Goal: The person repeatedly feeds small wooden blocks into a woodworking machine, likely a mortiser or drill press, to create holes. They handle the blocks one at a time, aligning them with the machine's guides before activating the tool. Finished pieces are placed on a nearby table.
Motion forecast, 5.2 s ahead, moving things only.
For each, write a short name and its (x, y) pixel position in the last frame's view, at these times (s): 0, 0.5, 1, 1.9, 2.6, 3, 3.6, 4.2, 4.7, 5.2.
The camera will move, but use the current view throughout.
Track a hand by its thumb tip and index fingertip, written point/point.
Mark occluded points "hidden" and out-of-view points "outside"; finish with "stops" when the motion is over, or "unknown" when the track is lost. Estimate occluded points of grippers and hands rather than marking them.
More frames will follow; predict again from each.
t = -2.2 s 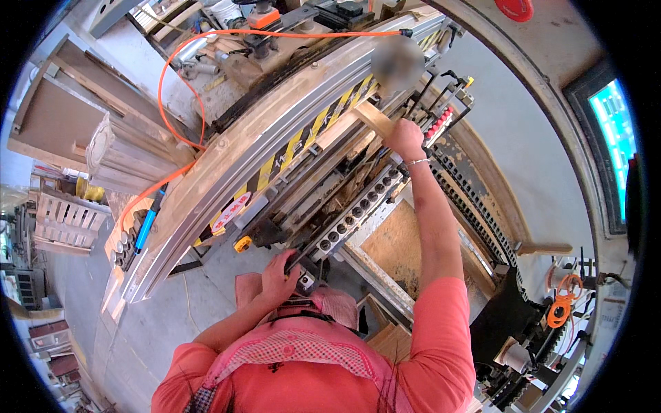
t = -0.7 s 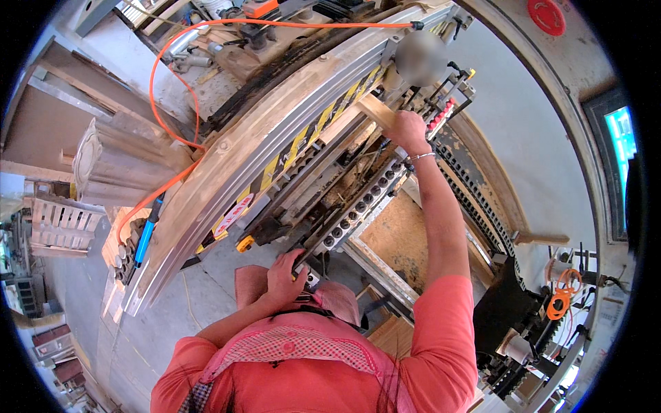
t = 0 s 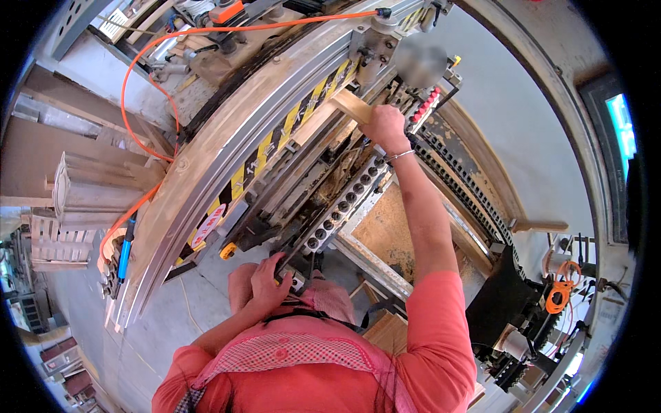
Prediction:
small light wooden block: (354, 107) (354, 108) (367, 116) (367, 116) (367, 116) (367, 116) (354, 107) (296, 233) (274, 265) (276, 266)
small light wooden block: hidden hidden hidden (420, 383) (463, 344) (406, 153) (365, 105) (321, 231) (374, 135) (361, 106)
left hand: (289, 274)/(283, 255) (288, 275)/(281, 256) (285, 267)/(292, 248) (287, 267)/(298, 253) (290, 270)/(298, 254) (286, 274)/(293, 257) (289, 277)/(291, 258) (325, 256)/(325, 229) (289, 271)/(285, 258) (291, 275)/(288, 261)
right hand: (363, 127)/(376, 120) (363, 125)/(373, 120) (352, 188)/(367, 174) (423, 385)/(426, 393) (463, 350)/(456, 338) (402, 178)/(414, 169) (369, 124)/(381, 112) (330, 262)/(332, 234) (381, 164)/(392, 147) (369, 125)/(381, 116)

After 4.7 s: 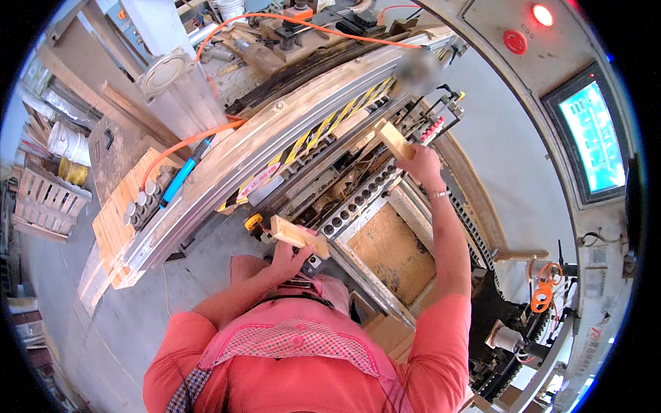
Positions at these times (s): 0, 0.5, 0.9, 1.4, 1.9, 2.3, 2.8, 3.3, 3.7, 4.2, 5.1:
small light wooden block: (299, 237) (299, 241) (299, 240) (297, 241) (299, 243) (298, 242) (299, 239) (299, 240) (297, 242) (299, 238) (151, 279)
small light wooden block: (396, 141) (385, 118) (388, 115) stops
left hand: (311, 246)/(309, 234) (310, 253)/(309, 238) (310, 253)/(310, 240) (309, 254)/(308, 238) (310, 255)/(309, 238) (308, 255)/(308, 236) (312, 249)/(312, 237) (307, 252)/(309, 236) (307, 252)/(308, 239) (312, 249)/(309, 233) (147, 283)/(146, 278)
right hand: (399, 165)/(408, 153) (388, 137)/(398, 131) (393, 136)/(401, 130) (391, 135)/(401, 128) (391, 136)/(402, 129) (391, 134)/(400, 129) (384, 132)/(397, 127) (387, 127)/(396, 123) (388, 130)/(396, 126) (389, 128)/(396, 125) (395, 122)/(404, 111)

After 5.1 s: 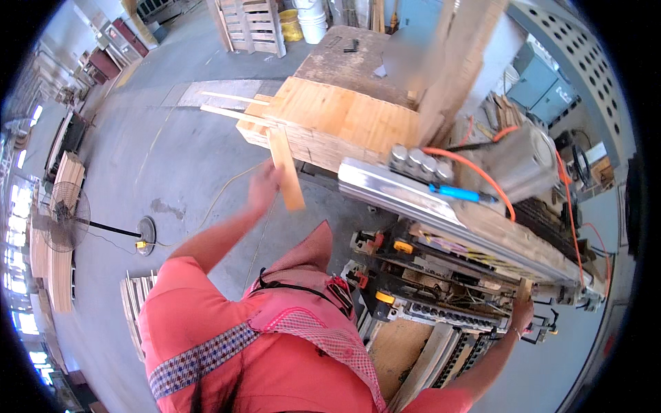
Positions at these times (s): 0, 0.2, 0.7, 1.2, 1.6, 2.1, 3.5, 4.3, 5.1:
small light wooden block: (286, 169) (252, 114) (284, 121) (286, 123) (279, 127) hidden hidden hidden hidden
small light wooden block: (525, 292) (522, 298) (516, 306) (516, 306) (516, 306) (516, 306) (519, 290) stops
left hand: (281, 168)/(283, 163) (248, 114)/(249, 113) (284, 118)/(284, 117) (285, 123)/(286, 120) (284, 120)/(285, 118) (259, 151)/(263, 143) (400, 291)/(409, 290) stops
right hand: (517, 299)/(527, 300) (513, 309)/(525, 310) (465, 359)/(473, 355) (419, 327)/(429, 316) (283, 235)/(283, 217) (185, 225)/(196, 219) (509, 304)/(512, 306) (504, 302)/(511, 306) (506, 299)/(513, 304)

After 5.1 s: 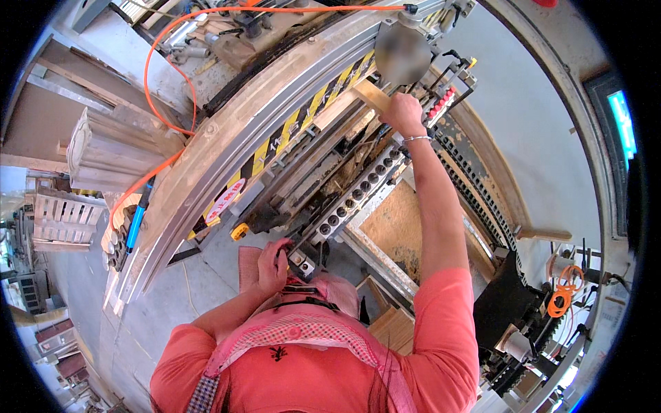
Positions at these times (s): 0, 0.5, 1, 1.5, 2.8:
small light wooden block: (374, 98) (374, 98) (373, 97) (372, 97) (387, 115)
right hand: (382, 116)/(396, 108) (383, 115)/(394, 110) (383, 115)/(394, 110) (383, 112)/(391, 110) (427, 340)/(437, 342)

